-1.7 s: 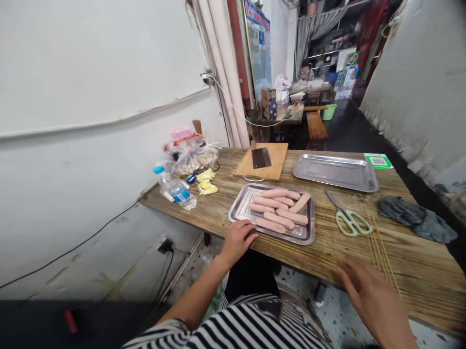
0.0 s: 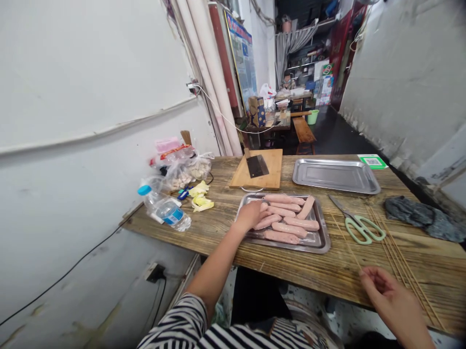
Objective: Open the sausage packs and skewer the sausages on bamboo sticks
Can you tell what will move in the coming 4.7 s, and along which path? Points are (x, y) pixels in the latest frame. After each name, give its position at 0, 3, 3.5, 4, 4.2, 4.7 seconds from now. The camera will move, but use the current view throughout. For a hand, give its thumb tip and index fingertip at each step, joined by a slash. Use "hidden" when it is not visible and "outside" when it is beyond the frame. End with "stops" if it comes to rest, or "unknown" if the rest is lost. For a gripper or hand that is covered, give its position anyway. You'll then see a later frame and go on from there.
bamboo skewer: (348, 246) (348, 243) (348, 243) (348, 247) (311, 249) (288, 246)
left hand: (269, 213)/(262, 209) (257, 205)/(259, 195) (263, 204)/(263, 200) (257, 187)/(262, 190) (264, 189)/(270, 190) (254, 189)/(260, 193)
right hand: (360, 276)/(360, 275) (359, 271)/(359, 271) (359, 271)/(361, 273) (355, 266)/(349, 259) (325, 264)/(315, 254) (295, 271)/(289, 252)

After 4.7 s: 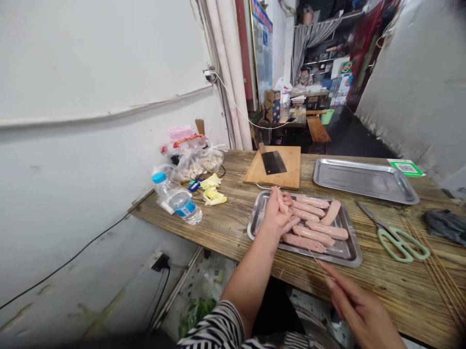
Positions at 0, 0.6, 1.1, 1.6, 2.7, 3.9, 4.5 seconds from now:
pink sausage: (281, 202) (292, 200) (310, 206) (336, 223) (287, 206) stops
bamboo skewer: (312, 254) (337, 255) (361, 278) (410, 239) (317, 255) stops
left hand: (275, 186)/(283, 192) (294, 189)/(289, 186) (304, 195)/(298, 195) (337, 231)/(339, 224) (278, 190)/(287, 195) (277, 188)/(286, 190) (277, 188)/(287, 190)
right hand: (328, 286)/(317, 262) (346, 280)/(338, 259) (354, 255)/(351, 252) (340, 217)/(335, 215) (326, 275)/(315, 257) stops

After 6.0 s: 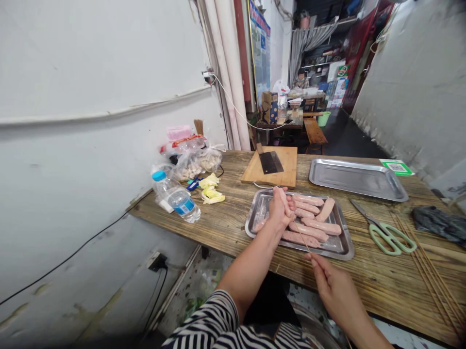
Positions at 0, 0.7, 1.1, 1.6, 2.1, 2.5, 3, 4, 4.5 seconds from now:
bamboo skewer: (312, 256) (314, 268) (312, 270) (310, 267) (308, 263) (305, 260) (307, 256) (303, 249) (303, 255)
right hand: (313, 261)/(304, 254) (308, 252)/(299, 250) (305, 247)/(295, 247) (302, 240)/(294, 244) (300, 236)/(294, 243) (299, 233)/(293, 240) (298, 230)/(290, 236) (298, 235)/(289, 236) (297, 230)/(288, 234)

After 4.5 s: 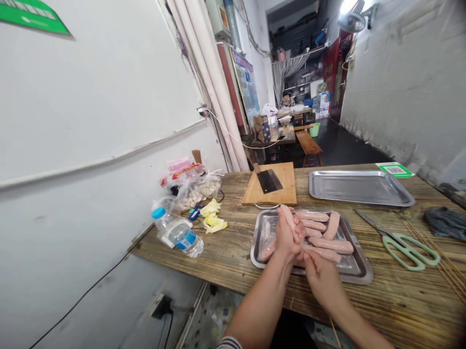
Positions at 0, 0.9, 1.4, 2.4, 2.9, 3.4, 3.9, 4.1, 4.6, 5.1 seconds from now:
pink sausage: (291, 223) (292, 223) (292, 224) (297, 229) (295, 228) (294, 228) (295, 228) (295, 227) (297, 227) (301, 228)
bamboo skewer: (316, 283) (318, 280) (321, 278) (326, 289) (327, 289) (326, 296) (321, 299) (320, 298) (317, 293) (316, 291)
left hand: (280, 207)/(291, 210) (281, 206)/(294, 210) (281, 206)/(293, 208) (283, 208)/(297, 211) (279, 209)/(293, 209) (279, 209)/(293, 207) (283, 208)/(294, 211) (283, 208)/(294, 212) (284, 210)/(296, 212) (289, 211)/(300, 214)
right hand: (304, 254)/(296, 260) (303, 250)/(296, 254) (305, 250)/(299, 251) (310, 259)/(300, 254) (310, 260)/(301, 256) (309, 266)/(303, 267) (306, 262)/(305, 266) (306, 261)/(303, 265) (306, 257)/(302, 264) (307, 255)/(304, 263)

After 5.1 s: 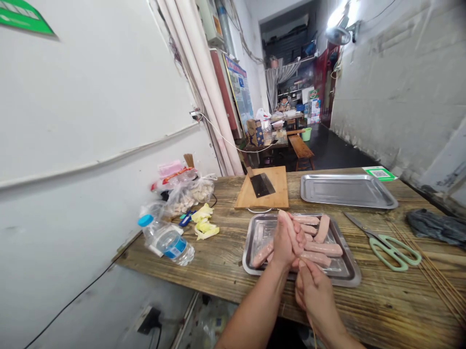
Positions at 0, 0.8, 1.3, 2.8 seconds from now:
pink sausage: (291, 233) (292, 233) (288, 233) (283, 226)
bamboo skewer: (307, 296) (314, 294) (317, 302) (320, 283)
left hand: (280, 216)/(291, 218) (280, 214)/(294, 215) (275, 213)/(289, 213) (266, 213)/(278, 209)
right hand: (297, 259)/(295, 268) (298, 258)/(292, 261) (300, 270)/(296, 273) (311, 273)/(307, 267)

